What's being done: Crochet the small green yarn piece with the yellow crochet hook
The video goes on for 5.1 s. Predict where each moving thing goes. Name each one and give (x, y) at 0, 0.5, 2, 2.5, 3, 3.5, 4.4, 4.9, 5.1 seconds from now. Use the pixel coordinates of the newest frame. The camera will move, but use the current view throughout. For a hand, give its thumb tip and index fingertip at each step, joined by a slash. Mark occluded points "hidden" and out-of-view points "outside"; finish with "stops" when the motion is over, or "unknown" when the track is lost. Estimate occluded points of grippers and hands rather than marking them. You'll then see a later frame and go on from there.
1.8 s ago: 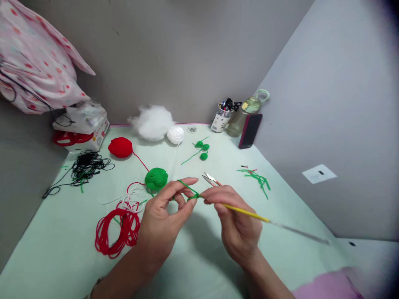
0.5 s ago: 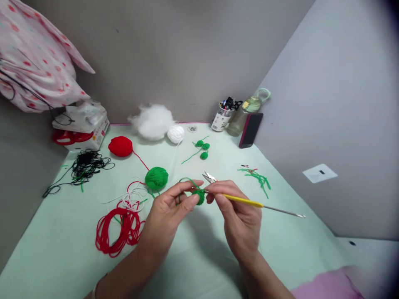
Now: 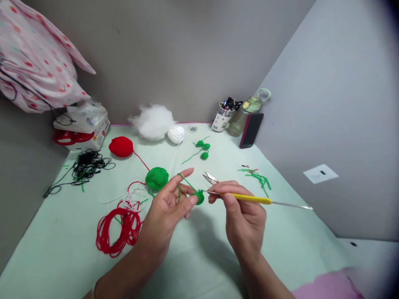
yellow crochet hook: (249, 199) (256, 208) (258, 208) (248, 208) (253, 197) (255, 199) (244, 187) (251, 211) (222, 242)
small green crochet piece: (199, 197) (201, 197) (201, 198) (206, 203) (202, 199) (202, 200) (204, 202) stops
left hand: (199, 192)/(191, 169) (201, 193)/(195, 175) (202, 192)/(200, 181) (207, 196)/(198, 174) (202, 192)/(198, 178) (202, 194)/(201, 194) (205, 195)/(190, 169) (202, 194)/(187, 169) (208, 196)/(198, 175)
right hand: (225, 192)/(214, 192) (229, 199)/(217, 197) (231, 197)/(219, 197) (222, 198)/(210, 198) (233, 192)/(219, 194) (236, 192)/(222, 196) (230, 185)/(218, 191) (222, 205)/(206, 204) (209, 213)/(199, 206)

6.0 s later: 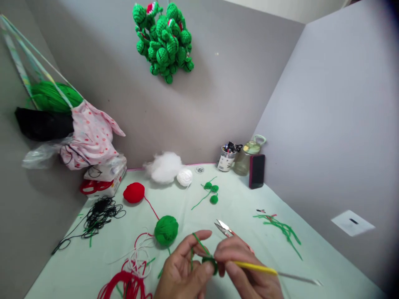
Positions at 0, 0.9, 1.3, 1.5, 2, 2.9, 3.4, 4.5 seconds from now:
yellow crochet hook: (254, 267) (252, 258) (253, 247) (253, 241) outside (259, 260) (265, 256) (275, 262)
small green crochet piece: (211, 265) (215, 264) (217, 260) (217, 262) (216, 263) (217, 269) (216, 269) (208, 257)
left hand: (211, 254)/(207, 231) (214, 253)/(209, 232) (216, 252)/(211, 237) (216, 252)/(213, 238) (218, 255)/(207, 233) (215, 257)/(213, 241) (213, 260)/(212, 240) (212, 252)/(210, 233)
right hand: (229, 260)/(217, 260) (226, 258)/(221, 255) (234, 247)/(223, 247) (239, 240)/(228, 250) (222, 278)/(208, 272) (234, 253)/(223, 258) (244, 252)/(231, 259) (241, 255)/(233, 257)

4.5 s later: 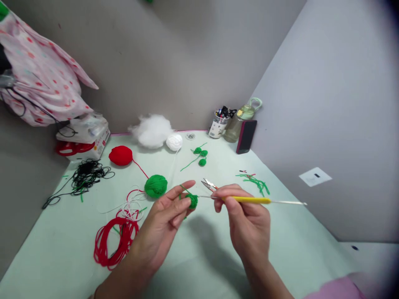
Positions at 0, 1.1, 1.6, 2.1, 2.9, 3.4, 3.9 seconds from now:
small green crochet piece: (192, 201) (195, 205) (195, 206) stops
left hand: (195, 196)/(195, 184) (196, 197)/(195, 198) (195, 196)/(194, 201) stops

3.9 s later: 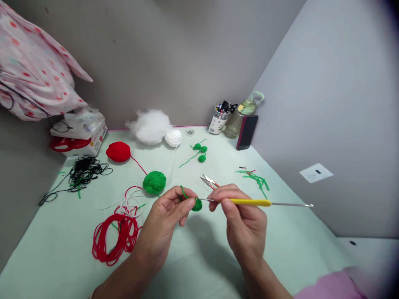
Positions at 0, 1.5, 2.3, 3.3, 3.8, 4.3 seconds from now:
yellow crochet hook: (249, 202) (253, 205) (251, 220) (251, 219) (249, 213) (242, 201)
small green crochet piece: (197, 204) (198, 205) (198, 204) (198, 205) (203, 209) (204, 209)
left hand: (197, 195)/(195, 198) (197, 193)/(196, 198) (197, 195)/(196, 197) (197, 196)/(196, 199) (202, 200)/(201, 194) (203, 201)/(196, 178)
right hand: (224, 199)/(214, 200) (225, 201)/(215, 202) (219, 209)/(210, 208) (219, 207)/(210, 206) (220, 204)/(210, 203) (218, 195)/(208, 197)

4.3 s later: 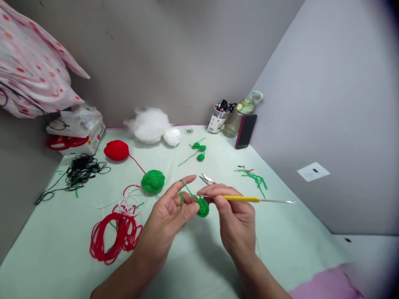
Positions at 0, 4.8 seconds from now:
yellow crochet hook: (240, 199) (173, 184)
small green crochet piece: (203, 208) (161, 196)
left hand: (201, 199)/(195, 177) (157, 192)/(158, 191)
right hand: (216, 193)/(206, 195) (212, 229)/(206, 215)

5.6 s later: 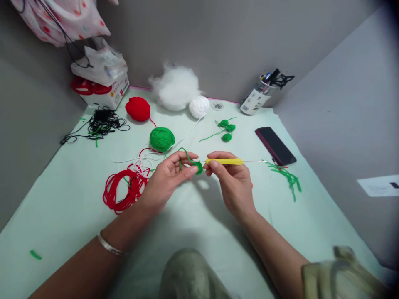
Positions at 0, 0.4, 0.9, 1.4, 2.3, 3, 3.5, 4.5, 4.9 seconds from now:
yellow crochet hook: (225, 161) (230, 165) (239, 173) (245, 170) (243, 197) (263, 162) (252, 158) (253, 163) (254, 161)
small green crochet piece: (198, 168) (200, 167) (203, 170) (203, 170) (204, 175) (201, 168) (206, 171) (204, 170) (203, 170)
left hand: (199, 166)/(197, 158) (200, 165)/(198, 152) (205, 168)/(196, 149) (201, 164)/(198, 148) (211, 168)/(203, 156) (207, 165)/(205, 152) (208, 167)/(206, 153) (206, 164)/(204, 150) (204, 164)/(202, 151)
right hand: (209, 160)/(208, 157) (213, 162)/(207, 159) (220, 166)/(213, 160) (226, 165)/(215, 162) (222, 179)/(207, 171) (239, 161)/(227, 161) (240, 156)/(224, 161) (235, 161)/(221, 164) (240, 159)/(227, 163)

